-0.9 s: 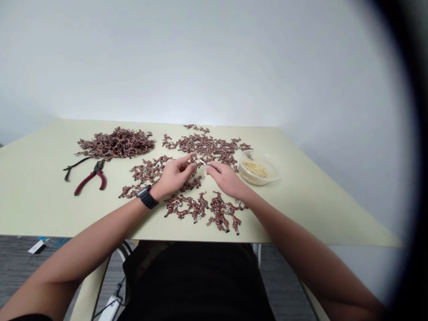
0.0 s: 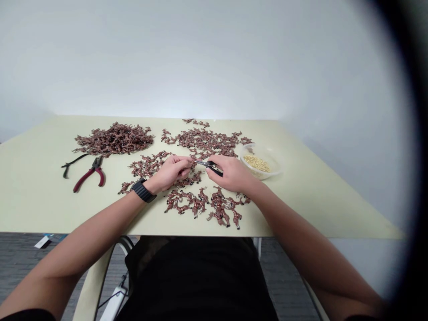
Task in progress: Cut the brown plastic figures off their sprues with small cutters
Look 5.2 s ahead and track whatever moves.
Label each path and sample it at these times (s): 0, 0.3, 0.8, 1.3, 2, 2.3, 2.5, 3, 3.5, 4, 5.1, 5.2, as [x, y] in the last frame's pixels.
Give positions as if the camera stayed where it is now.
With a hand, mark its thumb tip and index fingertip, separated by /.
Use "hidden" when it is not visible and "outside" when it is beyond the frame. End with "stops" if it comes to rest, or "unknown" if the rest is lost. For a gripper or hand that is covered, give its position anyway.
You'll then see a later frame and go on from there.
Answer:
left hand: [194, 163]/[192, 171] [194, 164]/[185, 174] [194, 165]/[192, 174] [192, 164]/[198, 160] [192, 165]/[194, 167] [192, 166]/[194, 168] [192, 165]/[193, 168] [196, 164]/[203, 153] [193, 160]/[199, 147] [193, 161]/[201, 156] [195, 162]/[200, 147] [196, 160]/[200, 148]
right hand: [208, 171]/[210, 170] [209, 171]/[212, 171] [208, 172]/[213, 173] [207, 163]/[211, 173] [207, 172]/[208, 172] [207, 173]/[207, 172] [207, 173]/[208, 172] [207, 165]/[213, 172] [210, 161]/[214, 168] [208, 167]/[213, 169] [210, 161]/[212, 172] [210, 160]/[212, 167]

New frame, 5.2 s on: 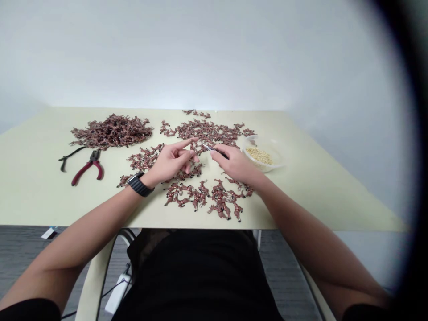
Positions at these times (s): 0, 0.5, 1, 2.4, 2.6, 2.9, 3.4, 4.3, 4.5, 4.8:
left hand: [196, 153]/[200, 140] [197, 154]/[203, 146] [197, 156]/[203, 144] [196, 155]/[203, 149] [196, 155]/[203, 149] [198, 159]/[203, 146] [198, 156]/[202, 142] [195, 153]/[200, 148] stops

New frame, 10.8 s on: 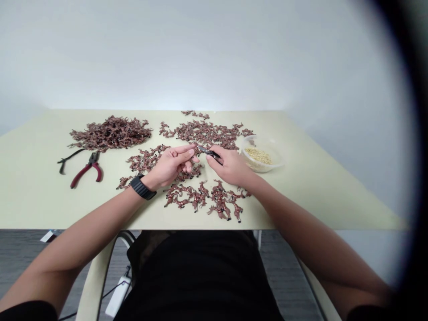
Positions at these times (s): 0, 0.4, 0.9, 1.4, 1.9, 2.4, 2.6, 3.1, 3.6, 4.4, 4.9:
black-handled small cutters: [211, 153] [213, 151] [209, 156] [205, 156] [202, 159] [211, 154] [208, 156] [209, 156] [208, 160] [209, 157] [209, 156]
left hand: [194, 152]/[198, 146] [192, 151]/[197, 145] [194, 159]/[192, 158] [194, 154]/[197, 151] [193, 155]/[197, 144] [195, 153]/[199, 156] [195, 154]/[198, 161] [196, 155]/[200, 157] [193, 157]/[196, 143] [194, 152]/[203, 149] [194, 152]/[203, 150]
right hand: [208, 156]/[213, 162] [208, 153]/[212, 160] [206, 158]/[207, 164] [205, 158]/[209, 166] [202, 159]/[207, 170] [206, 156]/[210, 164] [205, 160]/[208, 164] [205, 161]/[208, 165] [206, 156]/[210, 168] [206, 160]/[210, 164] [206, 161]/[209, 164]

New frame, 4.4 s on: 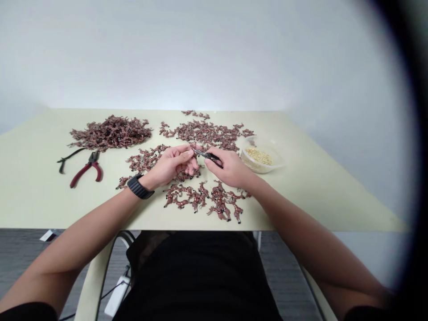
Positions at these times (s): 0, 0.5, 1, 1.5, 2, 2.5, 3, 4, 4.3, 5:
left hand: [194, 152]/[203, 150] [194, 152]/[203, 151] [197, 157]/[202, 144] [197, 154]/[202, 144] [195, 153]/[203, 148] [196, 158]/[199, 142] [196, 154]/[202, 146] [198, 156]/[199, 142] [195, 159]/[197, 141] [194, 152]/[203, 153]
right hand: [206, 161]/[210, 165] [206, 161]/[209, 164] [205, 159]/[210, 168] [208, 157]/[213, 167] [207, 162]/[209, 163] [205, 158]/[209, 171] [210, 154]/[212, 161] [204, 159]/[209, 169] [206, 157]/[209, 170] [206, 161]/[201, 156]

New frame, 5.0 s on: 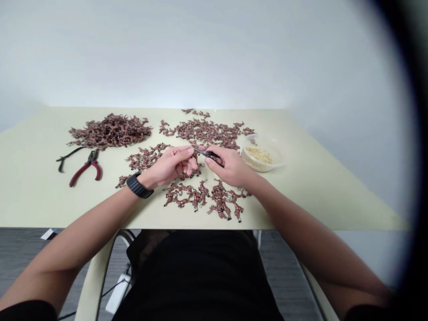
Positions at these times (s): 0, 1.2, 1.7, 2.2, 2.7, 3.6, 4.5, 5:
brown plastic deer figure: [194, 150] [194, 150] [192, 153] [192, 153] [192, 154] [189, 152] [191, 160] [192, 159]
left hand: [195, 150]/[203, 152] [196, 153]/[202, 146] [196, 157]/[204, 150] [195, 157]/[204, 150] [198, 158]/[205, 153] [192, 145]/[190, 156] [201, 167]/[189, 176] [197, 156]/[194, 168]
right hand: [207, 160]/[201, 154] [207, 159]/[210, 162] [207, 164]/[202, 156] [206, 163]/[203, 159] [204, 163]/[200, 159] [206, 152]/[203, 158] stops

